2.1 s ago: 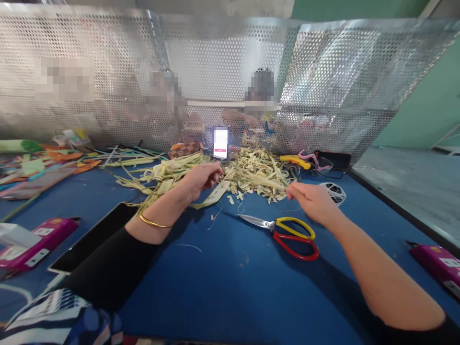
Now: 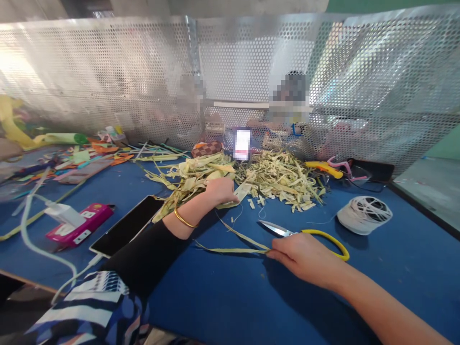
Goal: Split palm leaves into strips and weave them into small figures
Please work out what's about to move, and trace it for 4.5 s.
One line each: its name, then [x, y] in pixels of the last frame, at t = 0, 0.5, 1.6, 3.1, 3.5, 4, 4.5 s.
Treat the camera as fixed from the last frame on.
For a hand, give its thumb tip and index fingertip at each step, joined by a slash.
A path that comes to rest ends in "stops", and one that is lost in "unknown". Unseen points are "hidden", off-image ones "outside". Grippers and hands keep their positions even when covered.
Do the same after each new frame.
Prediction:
narrow forked palm leaf strip: [243, 245] [249, 255] stops
bunch of pale palm leaves: [206, 167] [205, 173] [308, 189] [335, 202] [336, 204] [335, 204] [336, 198]
left hand: [238, 201]/[231, 199] [220, 166]/[220, 168] [281, 200]/[281, 185] [290, 211]/[273, 211] [286, 212]/[271, 211] [287, 214]/[277, 217] [290, 215]/[290, 220]
right hand: [268, 254]/[283, 264] [267, 242]/[275, 246] [303, 203]/[294, 201] [318, 193]/[322, 198] [316, 194]/[320, 199] [314, 195]/[312, 196] unknown

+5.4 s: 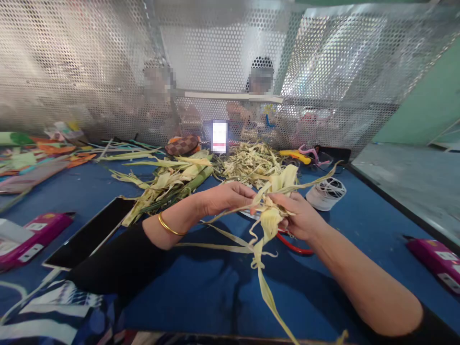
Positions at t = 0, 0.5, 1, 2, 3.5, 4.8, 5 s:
bunch of pale palm leaves: [276, 196] [278, 195] [297, 179] [162, 164] stops
wide tapering palm leaf strip: hidden hidden [214, 196] [184, 173] [306, 167] hidden [250, 159]
left hand: [260, 210]/[254, 215] [261, 205]/[260, 210] [243, 164]/[232, 179] [208, 148]/[203, 151] [216, 148]/[213, 154] unknown
right hand: [265, 196]/[272, 214] [266, 195]/[267, 206] [286, 177]/[285, 187] [295, 233]/[281, 216] [321, 171]/[325, 175] [285, 170]/[284, 175] [276, 177]/[274, 181]

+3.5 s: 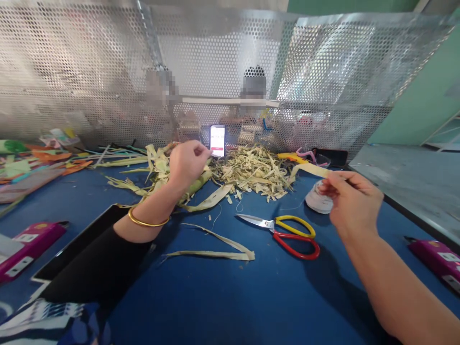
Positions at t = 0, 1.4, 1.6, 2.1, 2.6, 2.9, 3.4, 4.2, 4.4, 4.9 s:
wide tapering palm leaf strip: [305, 170] hidden [249, 163] [253, 175] [247, 178] [218, 159] [223, 199] [246, 193] [223, 202] [224, 198]
right hand: [320, 174]/[325, 177] [284, 173]/[283, 178] [276, 180]/[274, 185] [279, 180]/[279, 189] [274, 187]/[276, 196] [291, 177]/[293, 179] [288, 175]/[293, 174] [275, 190]/[273, 194] [288, 229]/[281, 219] [284, 229]/[267, 209]

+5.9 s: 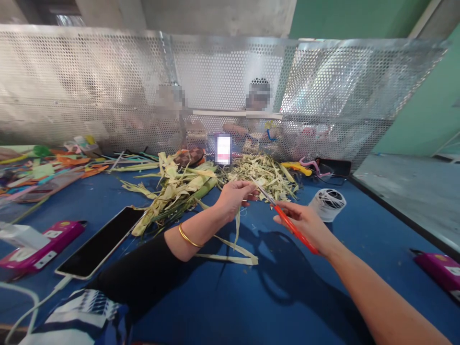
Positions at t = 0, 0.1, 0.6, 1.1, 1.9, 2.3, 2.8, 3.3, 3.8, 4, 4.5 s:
scissors with red and yellow handles: [283, 215] [283, 215] [288, 218] [287, 229] stops
wide tapering palm leaf strip: [239, 207] [239, 207] [237, 207] [243, 203] [254, 195] [258, 198] [268, 195] [285, 189] [264, 211] [263, 208] [261, 206]
left hand: [256, 185]/[256, 190] [256, 185]/[256, 190] [252, 181]/[251, 182] unknown
right hand: [270, 219]/[269, 208] [269, 219]/[269, 209] [284, 222]/[282, 211] [273, 203]/[272, 200] [260, 180]/[266, 185] [263, 184]/[271, 188] [279, 175]/[286, 177] [293, 166]/[301, 169] [258, 195]/[263, 197] [257, 189]/[262, 194] [257, 189]/[261, 192]

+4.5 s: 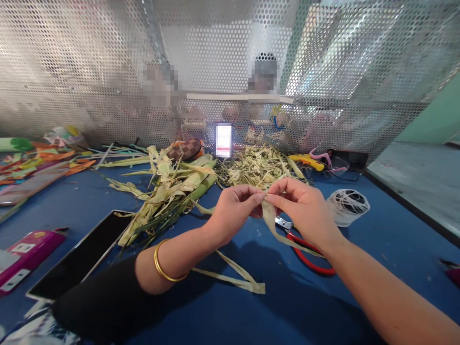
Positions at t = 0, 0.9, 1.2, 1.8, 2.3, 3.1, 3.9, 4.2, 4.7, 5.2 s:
wide tapering palm leaf strip: [271, 218] [269, 217] [268, 217] [267, 211] [265, 212] [261, 209] [263, 206] [263, 209] [266, 206] [260, 204]
left hand: [269, 194]/[268, 203] [266, 195]/[265, 203] [265, 196]/[265, 204] [264, 192]/[265, 199] [261, 192]/[262, 201] [255, 187]/[255, 195] [261, 189]/[258, 199] [260, 191]/[258, 199] [263, 193]/[262, 201] [257, 191]/[257, 198]
right hand: [265, 197]/[271, 199] [266, 194]/[269, 201] [266, 196]/[269, 204] [265, 193]/[268, 199] [266, 197]/[268, 203] [258, 201]/[266, 208] [260, 199]/[267, 206] [262, 199]/[270, 205] [264, 197]/[269, 203] [258, 200]/[262, 203]

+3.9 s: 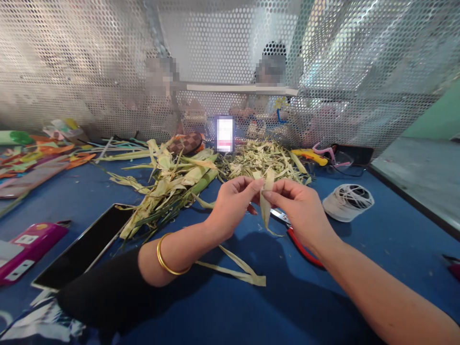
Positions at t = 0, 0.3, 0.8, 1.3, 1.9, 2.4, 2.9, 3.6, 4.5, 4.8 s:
wide tapering palm leaf strip: [265, 200] [265, 203] [268, 200] [262, 198] [264, 196] [265, 198] [267, 195] [256, 183] [255, 176] [257, 186]
left hand: [263, 183]/[261, 193] [262, 185]/[260, 193] [265, 187]/[264, 195] [259, 185]/[259, 192] [258, 185]/[257, 191] [264, 186]/[260, 194] [244, 176]/[246, 183] [261, 181]/[255, 189] [266, 186]/[264, 178] [262, 180]/[255, 188]
right hand: [263, 193]/[269, 199] [264, 192]/[272, 199] [267, 191]/[271, 197] [260, 194]/[264, 197] [264, 191]/[268, 196] [262, 192]/[266, 199] [284, 180]/[280, 191] [291, 175]/[285, 182] [263, 189]/[261, 192] [263, 191]/[264, 205]

